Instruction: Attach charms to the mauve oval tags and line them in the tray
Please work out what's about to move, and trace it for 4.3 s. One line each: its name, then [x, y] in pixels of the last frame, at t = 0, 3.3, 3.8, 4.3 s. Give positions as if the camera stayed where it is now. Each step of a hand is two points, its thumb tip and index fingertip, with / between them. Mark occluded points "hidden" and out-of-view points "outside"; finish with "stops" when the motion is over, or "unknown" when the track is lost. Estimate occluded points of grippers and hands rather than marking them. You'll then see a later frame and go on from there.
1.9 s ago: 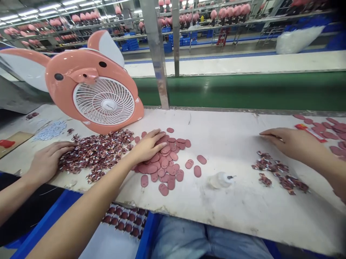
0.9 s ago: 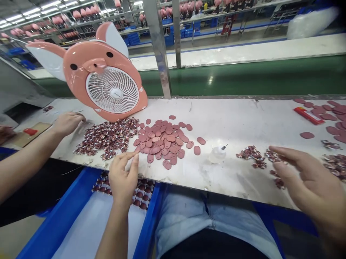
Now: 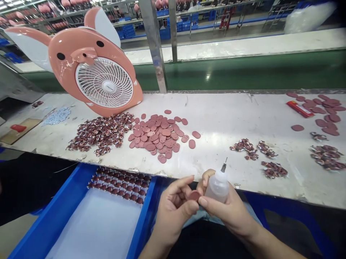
clear glue bottle with needle tip: [217, 189] hidden [232, 166] [216, 155]
mauve oval tag: [194, 196] [192, 194] [182, 190] hidden
left hand: [199, 203]/[195, 188] [195, 200]/[193, 187] [187, 190]/[181, 180] unknown

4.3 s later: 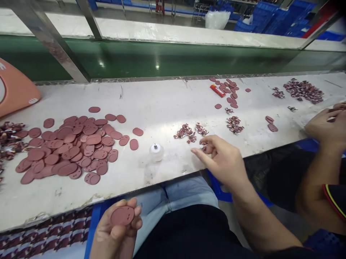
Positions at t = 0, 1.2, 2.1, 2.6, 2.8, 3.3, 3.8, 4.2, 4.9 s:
mauve oval tag: hidden [142, 234] [142, 231] [145, 258] [143, 249] [138, 233] [132, 233] [129, 231] [114, 237]
small maroon and white charm: [206, 147] [150, 228] [144, 235] outside outside [143, 245] [133, 244] [126, 246] [114, 247]
right hand: [189, 151]/[194, 143] [159, 229]/[149, 232] [155, 232]/[146, 239] outside outside [152, 238]/[141, 246] [144, 238]/[134, 247] [140, 243]/[122, 247] [129, 240]/[109, 245]

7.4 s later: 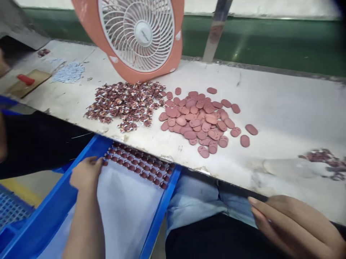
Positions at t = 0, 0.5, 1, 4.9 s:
clear glue bottle with needle tip: [292, 168] [291, 167] [320, 222] outside
mauve oval tag: [203, 152] [208, 162] [309, 254] [259, 211]
left hand: [104, 157]/[98, 159] [210, 175]/[220, 169] outside/[311, 253] [263, 216]/[247, 190]
right hand: [258, 203]/[258, 203] [276, 170]/[280, 158] [307, 238]/[275, 208] outside

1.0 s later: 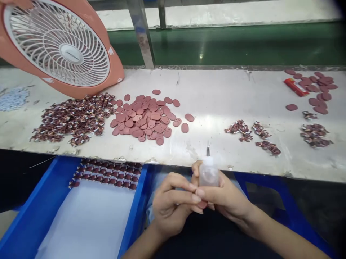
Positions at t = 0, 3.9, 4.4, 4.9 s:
clear glue bottle with needle tip: [209, 177] [245, 169] [204, 142] [204, 142]
mauve oval tag: [201, 202] [172, 183] [176, 180] [180, 178]
left hand: [203, 209]/[199, 200] [167, 184]/[169, 170] unknown
right hand: [193, 190]/[194, 178] [278, 167]/[228, 156] [205, 155]/[210, 130] [280, 151]/[283, 151]

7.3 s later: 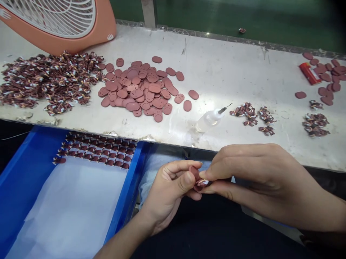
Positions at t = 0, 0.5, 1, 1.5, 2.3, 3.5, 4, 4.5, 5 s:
clear glue bottle with needle tip: [209, 120] [209, 120] [209, 120] [209, 120] [209, 120] [209, 120] [209, 120] [209, 120] [220, 126]
mauve oval tag: [195, 176] [195, 175] [191, 173] [188, 169] [187, 157] [54, 167] [57, 165] [65, 161] [65, 161]
mauve oval tag: hidden hidden hidden hidden hidden [156, 119] [156, 119] [156, 119] [170, 139]
small maroon and white charm: [203, 183] [202, 183] [199, 180] [194, 173] [191, 164] [49, 169] [53, 167] [60, 161] [60, 161]
left hand: [197, 172]/[201, 167] [197, 170]/[200, 166] [191, 169]/[198, 165] [185, 165]/[198, 161] [169, 153]/[192, 149] [63, 165]/[57, 166] [66, 164]/[59, 165] [57, 145]/[41, 141] [168, 150]/[176, 140]
right hand: [208, 192]/[208, 190] [207, 191]/[206, 188] [203, 187]/[201, 189] [200, 191]/[193, 166] [197, 167]/[192, 166] [181, 173]/[174, 173] [179, 169]/[170, 170] [220, 139]/[238, 122] [210, 134]/[210, 125]

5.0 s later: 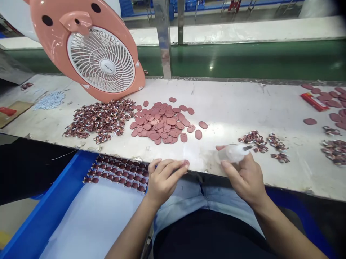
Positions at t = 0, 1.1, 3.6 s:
clear glue bottle with needle tip: [230, 154] [276, 195] hidden
mauve oval tag: [185, 163] [189, 182] [194, 188]
left hand: [185, 174]/[192, 166] [182, 185]/[190, 173] [194, 196]/[196, 181]
right hand: [222, 161]/[222, 152] [259, 198]/[247, 172] unknown

